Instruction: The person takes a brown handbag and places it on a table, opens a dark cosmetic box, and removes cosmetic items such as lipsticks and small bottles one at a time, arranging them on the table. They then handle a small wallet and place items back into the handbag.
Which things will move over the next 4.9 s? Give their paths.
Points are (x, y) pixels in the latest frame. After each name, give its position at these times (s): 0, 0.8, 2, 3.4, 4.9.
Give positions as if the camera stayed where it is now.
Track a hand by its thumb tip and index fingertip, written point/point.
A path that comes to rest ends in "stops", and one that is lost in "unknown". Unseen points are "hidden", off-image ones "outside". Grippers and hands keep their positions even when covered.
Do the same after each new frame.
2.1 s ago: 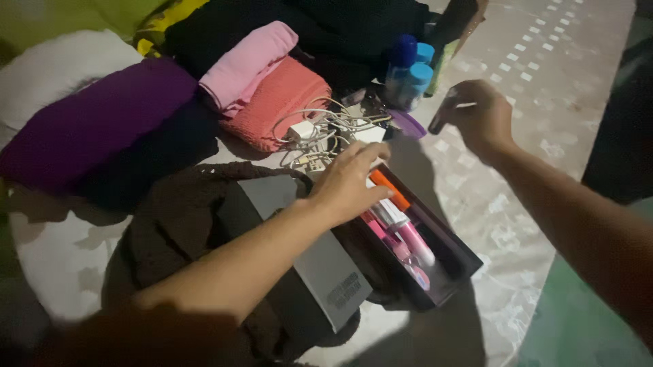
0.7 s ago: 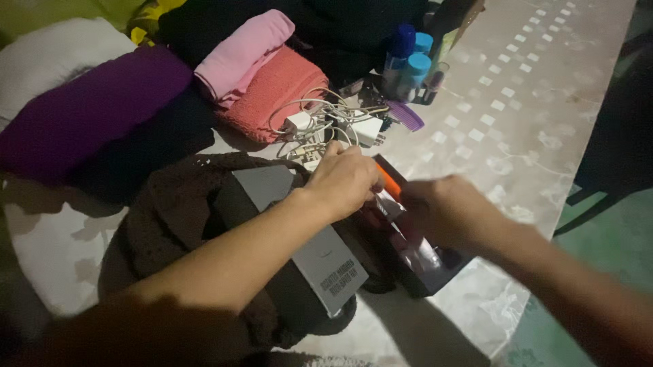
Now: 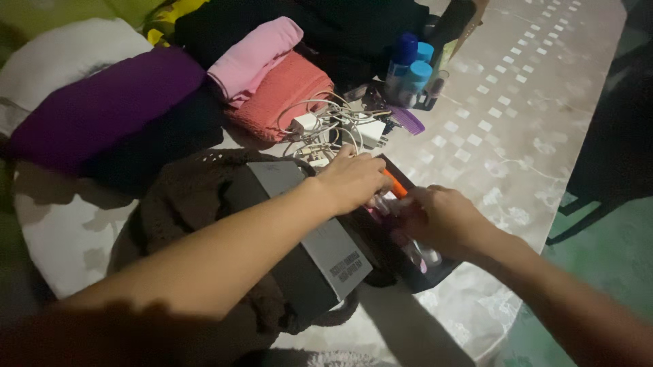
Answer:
frosted bottle with pink cap: (420, 245) (467, 163) (461, 120) (471, 96) (471, 96)
silver lipstick tube: (400, 189) (405, 181) (386, 141) (456, 112) (461, 81)
left hand: (370, 200)/(392, 191) (396, 189)/(392, 178) (387, 143)/(389, 142) (437, 149)/(427, 114) (364, 175)/(352, 175)
right hand: (402, 232)/(410, 213) (446, 164)/(435, 158) (458, 122)/(473, 103) (452, 129)/(439, 132) (459, 90)/(466, 71)

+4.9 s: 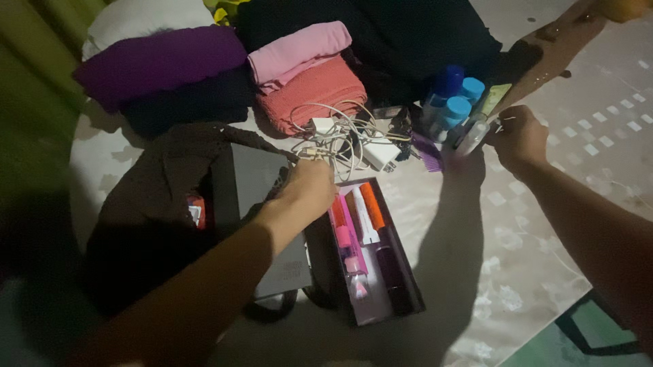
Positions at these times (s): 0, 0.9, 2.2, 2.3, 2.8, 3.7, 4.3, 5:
orange lip balm tube: (372, 206) (372, 206) hidden hidden (387, 209) (419, 162) (440, 173) (487, 139)
red lip tint with pink cap: (340, 221) (340, 221) hidden hidden (356, 228) (388, 163) (415, 161) (432, 161)
left hand: (335, 192)/(326, 187) (348, 188)/(342, 175) (352, 240)/(362, 213) (353, 244)/(356, 224) (347, 245)/(355, 227) (395, 163)/(399, 155) (427, 163)/(418, 152) (441, 168)/(435, 153)
right hand: (488, 136)/(504, 117) (480, 143)/(490, 127) (387, 246)/(363, 202) (391, 247)/(366, 202) (389, 225)/(372, 202) (442, 166)/(424, 164) (443, 194)/(438, 177) (476, 147)/(492, 138)

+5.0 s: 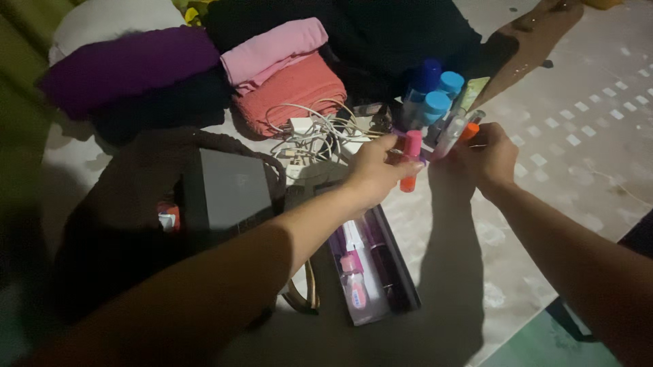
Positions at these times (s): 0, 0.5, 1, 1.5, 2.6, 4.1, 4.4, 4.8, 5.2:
red lip tint with pink cap: (410, 160) (417, 159) (439, 159) (491, 146) (472, 146) stops
white squeeze tube: (352, 234) (352, 234) (352, 234) (352, 234) (352, 234) (465, 164) (474, 156) (469, 156) (470, 159)
left hand: (419, 167)/(413, 152) (426, 167)/(412, 153) (448, 173)/(433, 152) (397, 162)/(390, 145) (352, 216)/(358, 221) (400, 176)/(394, 163) (370, 180)/(367, 170) (338, 175)/(337, 167) (338, 178)/(335, 167)
right hand: (457, 143)/(473, 133) (477, 154)/(490, 132) (430, 186)/(431, 162) (481, 157)/(487, 156) (452, 167)/(466, 147) (453, 172)/(463, 163) (463, 162)/(474, 159) (458, 162)/(471, 159) (463, 164)/(479, 160)

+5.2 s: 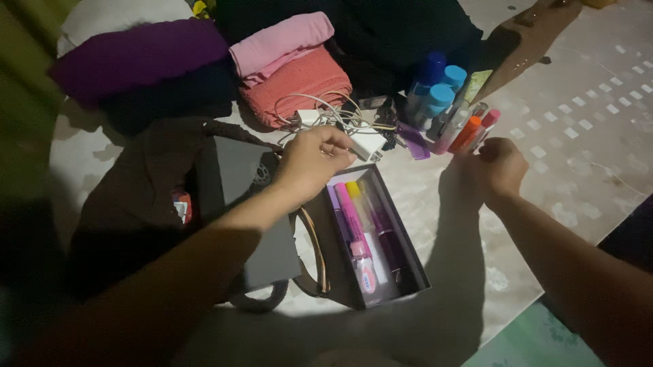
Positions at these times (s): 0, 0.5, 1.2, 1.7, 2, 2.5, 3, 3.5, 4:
small pink bottle with blue label: (363, 267) (363, 267) (376, 241) (462, 145) stops
left hand: (353, 159)/(351, 148) (360, 191)/(362, 181) (356, 180)/(359, 172) (360, 185)/(358, 177) (352, 185)/(353, 176) (351, 181)/(352, 172) (340, 183)/(338, 173) (335, 217)/(339, 181) (334, 216)/(341, 173)
right hand: (471, 152)/(486, 147) (400, 193)/(393, 181) (383, 217)/(374, 205) (473, 138)/(464, 130) (472, 133)/(464, 130) (475, 129)/(468, 117) (364, 208)/(364, 200) (355, 230)/(368, 211) (353, 241)/(367, 210)

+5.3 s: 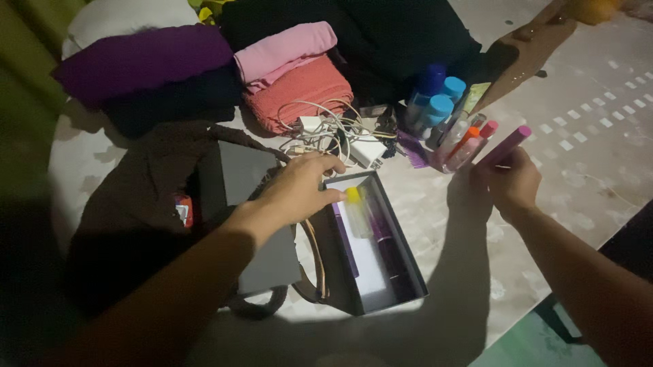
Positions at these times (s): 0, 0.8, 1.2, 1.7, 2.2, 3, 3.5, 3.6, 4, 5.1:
purple and white tube with clear cap: (375, 216) (375, 216) (375, 216) (377, 228) (373, 231) (367, 168) (389, 177) (390, 177) (418, 163) (505, 150)
left hand: (343, 198)/(343, 169) (340, 201)/(340, 175) (361, 208)/(366, 195) (364, 245)/(381, 231) (369, 231)/(376, 238) (360, 177)/(351, 156) (377, 184)/(370, 170) (382, 183)/(375, 172) (401, 171)/(391, 165) (362, 170)/(356, 153)
right hand: (482, 165)/(492, 158) (480, 164)/(501, 153) (459, 170)/(469, 160) (406, 182)/(413, 179) (408, 184)/(414, 182) (408, 162)/(396, 173) (427, 158)/(413, 172) (428, 158)/(415, 173) (428, 161)/(410, 167) (503, 161)/(513, 154)

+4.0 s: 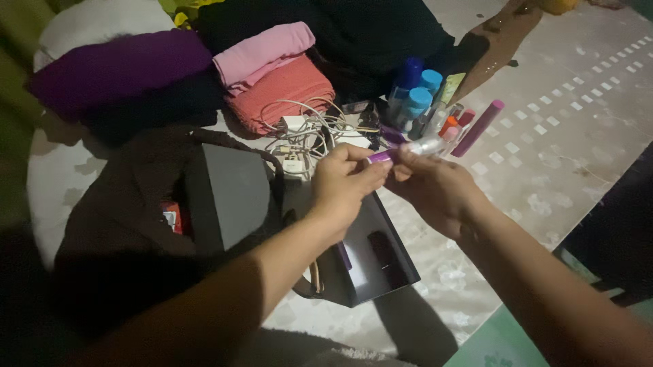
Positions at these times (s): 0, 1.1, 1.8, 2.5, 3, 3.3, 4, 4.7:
purple and white tube with clear cap: (402, 152) (486, 137) (478, 137) stops
clear bottle with yellow cap: (343, 205) (343, 205) (343, 205) (343, 205) (316, 205) (327, 192) (439, 150) (459, 147)
purple mascara with lilac cap: (345, 255) (345, 255) (345, 255) (345, 255) (310, 240) (305, 221) (339, 154) (343, 139)
left hand: (386, 162)/(376, 157) (349, 164)/(342, 148) (320, 159)/(321, 152) (314, 223)/(314, 182) (316, 221)/(312, 179) (322, 207)/(312, 160) (360, 173)/(354, 156) (360, 166)/(352, 151)
right hand: (411, 151)/(395, 157) (485, 148)/(493, 140) (371, 183)/(367, 173) (316, 212)/(331, 214) (316, 213)/(322, 219) (323, 200)/(326, 207) (430, 155)/(437, 142) (451, 150)/(462, 144)

